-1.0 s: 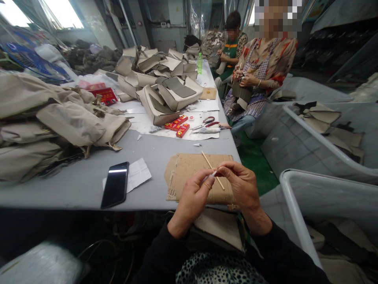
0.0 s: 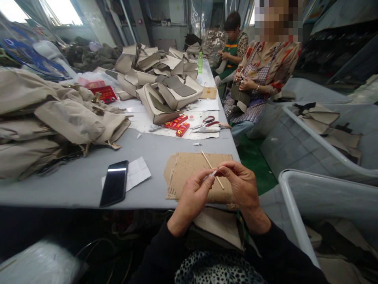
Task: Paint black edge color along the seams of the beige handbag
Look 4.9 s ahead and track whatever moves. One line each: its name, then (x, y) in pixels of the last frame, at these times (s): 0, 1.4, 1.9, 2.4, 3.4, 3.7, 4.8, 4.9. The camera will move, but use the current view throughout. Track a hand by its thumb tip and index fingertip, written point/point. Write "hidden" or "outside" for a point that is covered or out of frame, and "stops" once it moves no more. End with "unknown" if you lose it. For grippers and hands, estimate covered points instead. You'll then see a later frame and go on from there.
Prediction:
left hand: (214, 176)/(220, 172) (215, 175)/(222, 174) (213, 172)/(219, 171) (213, 173)/(220, 172) (209, 173)/(214, 172) (211, 174)/(215, 172) (208, 172)/(210, 169) (208, 172)/(211, 169)
right hand: (219, 168)/(219, 169) (218, 169)/(218, 173) (222, 166)/(217, 162) (218, 169)/(216, 166) (217, 166)/(218, 172) (215, 163)/(225, 176) (214, 167)/(213, 169) (215, 167)/(213, 168)

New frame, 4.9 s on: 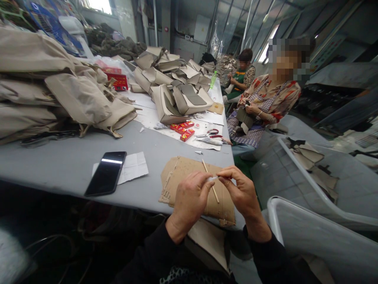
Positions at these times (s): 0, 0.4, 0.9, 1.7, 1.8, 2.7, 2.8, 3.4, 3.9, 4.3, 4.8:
small white glue bottle: (211, 181) (213, 181) (209, 181) (186, 176) (187, 175) (214, 188) (216, 188) (229, 181) (219, 184) stops
left hand: (212, 182)/(215, 179) (215, 182)/(217, 179) (213, 182)/(215, 179) (191, 174)/(190, 172) (190, 173)/(190, 172) (217, 188)/(217, 186) (220, 188)/(220, 186) (171, 172)/(172, 172) (167, 177)/(168, 180) stops
right hand: (220, 178)/(218, 178) (222, 172)/(228, 186) (221, 173)/(225, 184) (222, 161)/(220, 161) (221, 161)/(218, 161) (213, 207)/(212, 188) (212, 202)/(211, 191) (227, 182)/(226, 180) (215, 185)/(215, 183) stops

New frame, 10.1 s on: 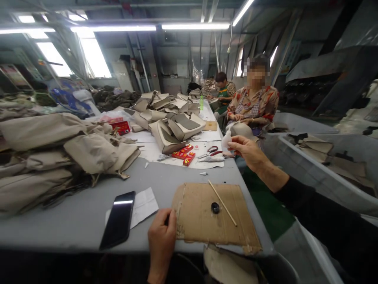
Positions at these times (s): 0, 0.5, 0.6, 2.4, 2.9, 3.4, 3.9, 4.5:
small white glue bottle: (227, 143) (203, 167) (197, 168) hidden hidden hidden hidden hidden
right hand: (227, 143)/(227, 142) (201, 172)/(200, 171) (196, 172)/(195, 172) unknown

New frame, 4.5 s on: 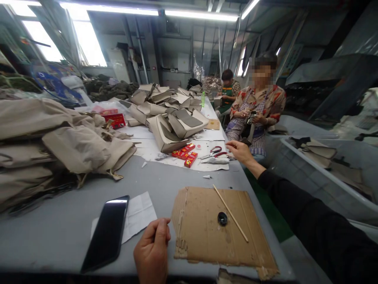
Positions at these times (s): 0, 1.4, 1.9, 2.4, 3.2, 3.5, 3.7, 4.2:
white glue bottle with red label: (198, 147) (201, 148) (209, 132) (226, 104) outside outside outside hidden
right hand: (228, 147)/(226, 146) (200, 147)/(203, 145) (207, 134)/(208, 135) (223, 108)/(224, 107) outside outside outside (131, 237)/(131, 230)

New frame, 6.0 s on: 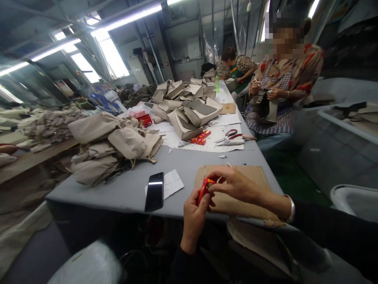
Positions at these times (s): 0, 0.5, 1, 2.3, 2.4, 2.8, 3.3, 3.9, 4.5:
small red glue box: (205, 189) (210, 201) (201, 212) (206, 151) (202, 148) (191, 154) stops
small white glue bottle: hidden hidden hidden (216, 155) (215, 151) (219, 151) (210, 157) (210, 182) (215, 190)
left hand: (209, 192)/(212, 193) (207, 200)/(215, 199) (189, 206)/(204, 208) (209, 142)/(203, 148) (202, 141)/(198, 148) (187, 151)/(188, 154) (214, 158)/(215, 156) (210, 185)/(209, 175) (215, 191)/(222, 199)
right hand: (209, 188)/(206, 185) (210, 182)/(215, 194) (216, 197)/(205, 205) (212, 155)/(213, 156) (214, 153)/(217, 156) (218, 153)/(221, 151) (213, 162)/(212, 162) (207, 171)/(220, 184) (211, 176)/(226, 194)

